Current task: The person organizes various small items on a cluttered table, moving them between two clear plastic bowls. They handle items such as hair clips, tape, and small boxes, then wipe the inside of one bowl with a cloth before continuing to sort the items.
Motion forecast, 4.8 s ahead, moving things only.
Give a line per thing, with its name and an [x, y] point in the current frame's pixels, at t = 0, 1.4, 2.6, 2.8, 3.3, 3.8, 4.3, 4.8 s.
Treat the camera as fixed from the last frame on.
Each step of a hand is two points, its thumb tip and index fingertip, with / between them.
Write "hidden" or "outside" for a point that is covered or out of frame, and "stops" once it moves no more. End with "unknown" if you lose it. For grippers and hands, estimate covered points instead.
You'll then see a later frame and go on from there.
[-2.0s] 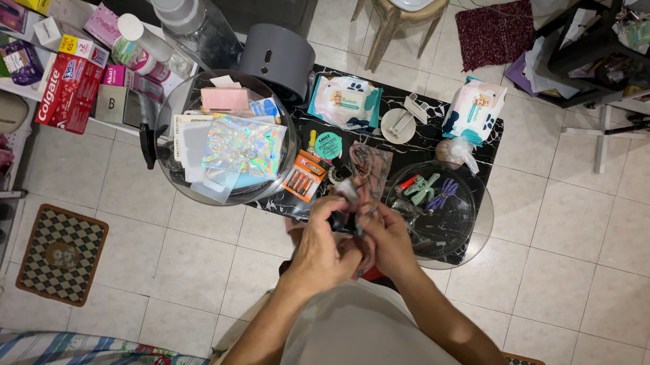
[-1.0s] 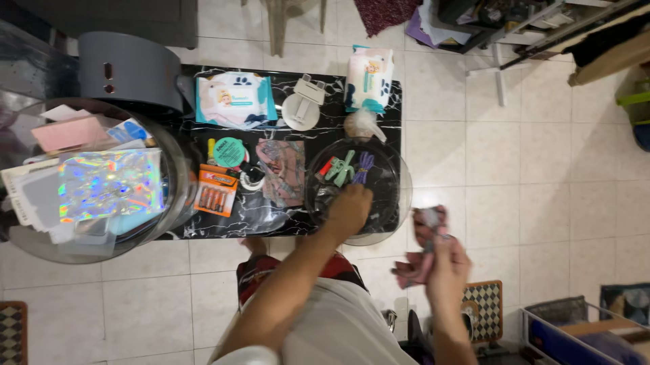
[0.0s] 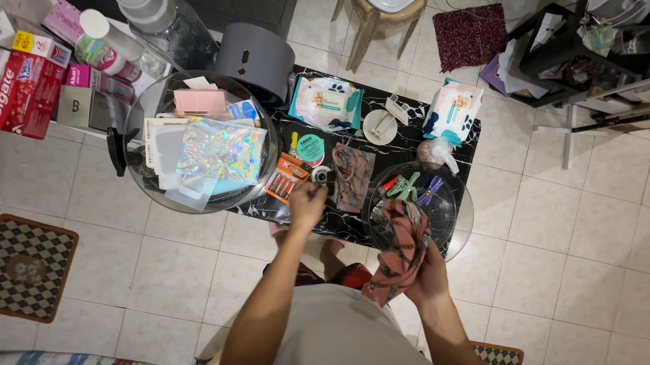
pink patterned cloth: [399, 248] [338, 194] [373, 192] [296, 186] [372, 239] [443, 299] [420, 260] [412, 285]
black strap bundle: [321, 177] [311, 182] [293, 179] [305, 183] [332, 191] hidden hidden hidden
white solder spool: [322, 176] [322, 176] [322, 176] [322, 176] [322, 176] [322, 176] [322, 176] [324, 195]
left hand: [324, 187]/[321, 196] [324, 197]/[328, 202] [278, 183]/[302, 183] [288, 186]/[303, 174] [324, 200]/[339, 197] [420, 234]/[417, 228] [359, 206]/[364, 194] [324, 187]/[327, 178]
right hand: [424, 233]/[403, 224] [361, 190]/[349, 165] [372, 208]/[358, 191] [304, 213]/[307, 184] [369, 254]/[375, 247] [450, 295]/[441, 290] [445, 250]/[427, 239] [435, 276]/[419, 267]

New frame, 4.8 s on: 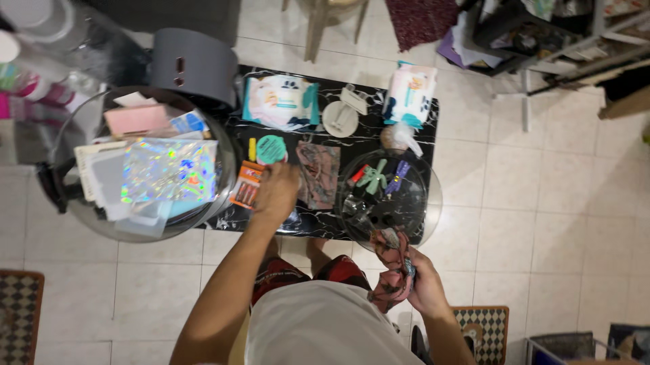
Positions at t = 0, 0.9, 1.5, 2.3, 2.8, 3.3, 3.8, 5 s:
pink patterned cloth: [393, 266] [322, 206] [308, 182] [385, 304] [390, 299] [392, 302] [387, 293] [326, 156]
white solder spool: [292, 194] [299, 236] [298, 232] [411, 204] [408, 193] [405, 180] [402, 167] [402, 167]
round green-lidded tin: [270, 149] [270, 149] [270, 149] [270, 149] [270, 149] [270, 149] [270, 149] [322, 183]
left hand: [291, 182]/[293, 172] [284, 242]/[295, 216] [313, 242]/[276, 202] [416, 194]/[400, 193] [421, 185]/[403, 178] [401, 177]/[398, 169] [400, 182]/[394, 165] [340, 199]/[314, 160]
right hand: [413, 252]/[397, 247] [335, 181]/[321, 181] [311, 202]/[314, 191] [391, 293]/[386, 297] [394, 288]/[389, 291] [395, 288]/[390, 294] [395, 278]/[387, 283] [354, 172]/[330, 166]

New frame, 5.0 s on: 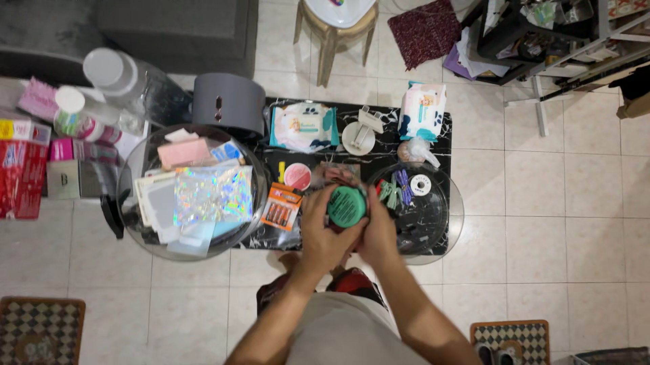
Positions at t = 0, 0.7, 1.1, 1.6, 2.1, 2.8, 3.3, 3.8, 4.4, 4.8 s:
pink patterned cloth: [345, 180] [413, 310] [418, 309] [407, 280] [333, 205] [319, 198] [362, 262] [406, 323] [416, 321] [412, 316]
round green-lidded tin: [346, 206] [446, 214] [425, 198] stops
round red-and-white tin: [297, 176] [297, 176] [297, 176] [301, 182] hidden hidden [352, 238] [446, 229] [433, 229] [428, 230]
left hand: [364, 220]/[337, 186] [432, 218]/[441, 207] [422, 206]/[423, 197] [301, 194]/[289, 164] [321, 213]/[337, 204] [336, 245]/[303, 193] [359, 259]/[341, 213] [441, 244]/[444, 212] [432, 248]/[430, 226] [423, 241]/[417, 223]
right hand: [372, 194]/[350, 190] [424, 299]/[409, 301] [427, 293]/[413, 297] [417, 263]/[395, 255] [350, 228]/[347, 208] [328, 218]/[329, 203] [369, 208]/[356, 214] [411, 305]/[400, 315] [417, 299]/[407, 304] [421, 291]/[402, 295]

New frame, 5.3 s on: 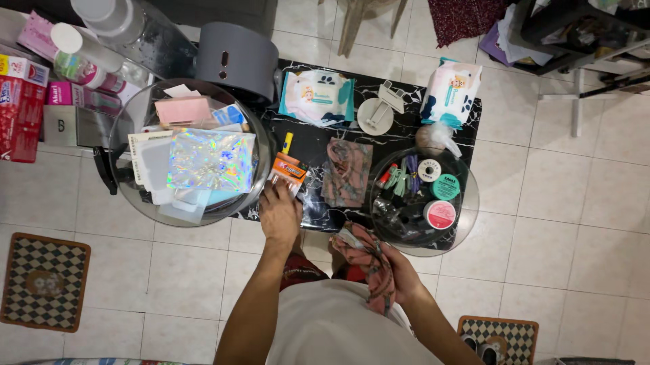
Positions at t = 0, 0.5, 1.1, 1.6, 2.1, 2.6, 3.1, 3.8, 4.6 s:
pink patterned cloth: [370, 264] [361, 211] [387, 247] [391, 203] [415, 299] [441, 298] [423, 286] [338, 202] [378, 264]
orange battery pack: [285, 176] [342, 212] [375, 211] [362, 229] [407, 214] [458, 204] stops
coiled black cable: hidden hidden hidden hidden hidden hidden [299, 178] [311, 206] [323, 206]
left hand: [296, 201]/[278, 179] [340, 233]/[342, 210] [356, 203]/[354, 184] [359, 209]/[384, 208] [408, 207]/[414, 208] [452, 211]/[438, 180] [307, 178]/[297, 181] [330, 222]/[332, 216] [306, 178]/[330, 188]
right hand: [383, 242]/[357, 232] [362, 222]/[367, 204] [393, 191]/[388, 180] [385, 220]/[387, 204] [422, 301]/[414, 284] [451, 294]/[447, 281] [420, 266]/[404, 256] [346, 187]/[347, 178] [386, 247]/[377, 237]

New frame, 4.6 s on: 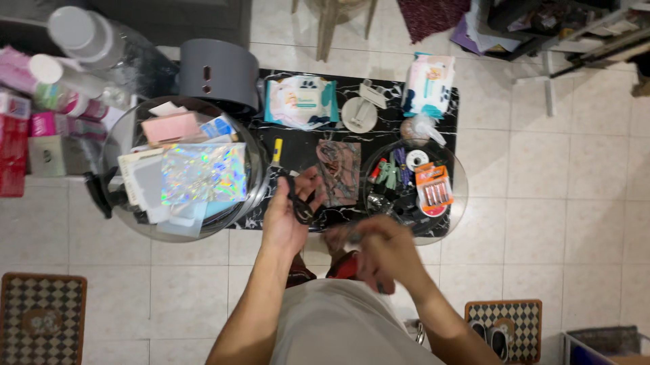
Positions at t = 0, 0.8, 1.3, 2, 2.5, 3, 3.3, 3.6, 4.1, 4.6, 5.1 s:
pink patterned cloth: [364, 253] [400, 279] [407, 281] [401, 280] [380, 275] [374, 216] [378, 227] [409, 273] [402, 271] [394, 268] [302, 186]
small metallic clip: [290, 174] [290, 174] [290, 174] [290, 174] [306, 194] [326, 217] [349, 218] [407, 205] hidden hidden hidden
small yellow stick: [277, 150] [277, 150] [277, 150] [277, 150] [277, 150] [277, 150] [277, 150] [277, 150] [277, 150] [266, 149] [276, 163]
left hand: [279, 180]/[304, 186] [388, 191]/[384, 185] [410, 222]/[417, 218] [372, 200]/[376, 190] [296, 193]/[290, 184] [316, 217]/[316, 212] [343, 218]/[343, 215] [404, 206]/[395, 205] [360, 194]/[357, 186] [269, 160]/[261, 154] [303, 213]/[297, 199]
right hand: [368, 235]/[359, 227] [397, 269]/[394, 280] [405, 270]/[403, 280] [401, 267]/[398, 278] [377, 260]/[375, 273] [379, 232]/[374, 219] [377, 240]/[372, 234] [414, 275]/[407, 272] [406, 265]/[399, 265] [395, 256]/[388, 254] [307, 190]/[310, 171]

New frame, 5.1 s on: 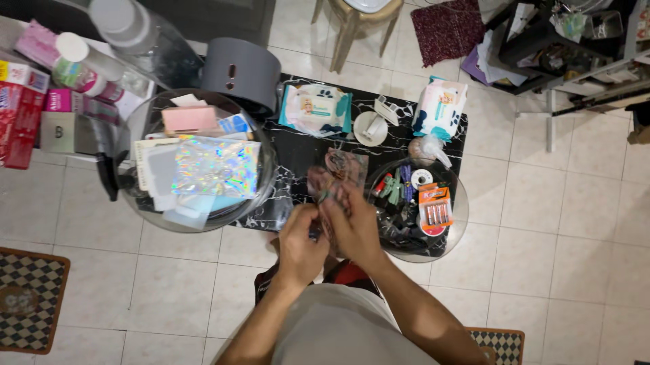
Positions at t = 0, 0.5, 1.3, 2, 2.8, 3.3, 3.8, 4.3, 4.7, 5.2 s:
pink patterned cloth: [327, 198] [332, 226] [345, 206] [353, 259] [412, 300] [421, 294] [417, 284] [426, 280] [468, 261] [461, 257]
small yellow stick: [301, 172] [318, 197] [330, 210] [352, 246] hidden hidden [421, 212] stops
pink fabric in clear bag: [346, 169] [346, 169] [346, 169] [346, 169] [346, 169] [346, 169] [353, 180] [337, 163] [321, 172] [321, 172]
clear round plastic bowl: [415, 210] [415, 210] [415, 210] [415, 210] [415, 210] [415, 210] [415, 210] [415, 210] [417, 210] [388, 206]
left hand: [326, 224]/[322, 210] [323, 213]/[320, 194] [327, 214]/[338, 202] [346, 261]/[341, 212] [411, 211]/[407, 202] [415, 213]/[416, 202] [359, 197]/[352, 187] [333, 183]/[323, 168] [372, 217]/[365, 191] [345, 209]/[329, 189]
right hand: [332, 202]/[336, 184] [333, 220]/[333, 205] [358, 219]/[353, 200] [365, 213]/[346, 222] [419, 288]/[408, 294] [428, 284]/[417, 283] [432, 266]/[417, 266] [443, 258]/[429, 258] [452, 223]/[451, 220] [439, 226]/[435, 224]

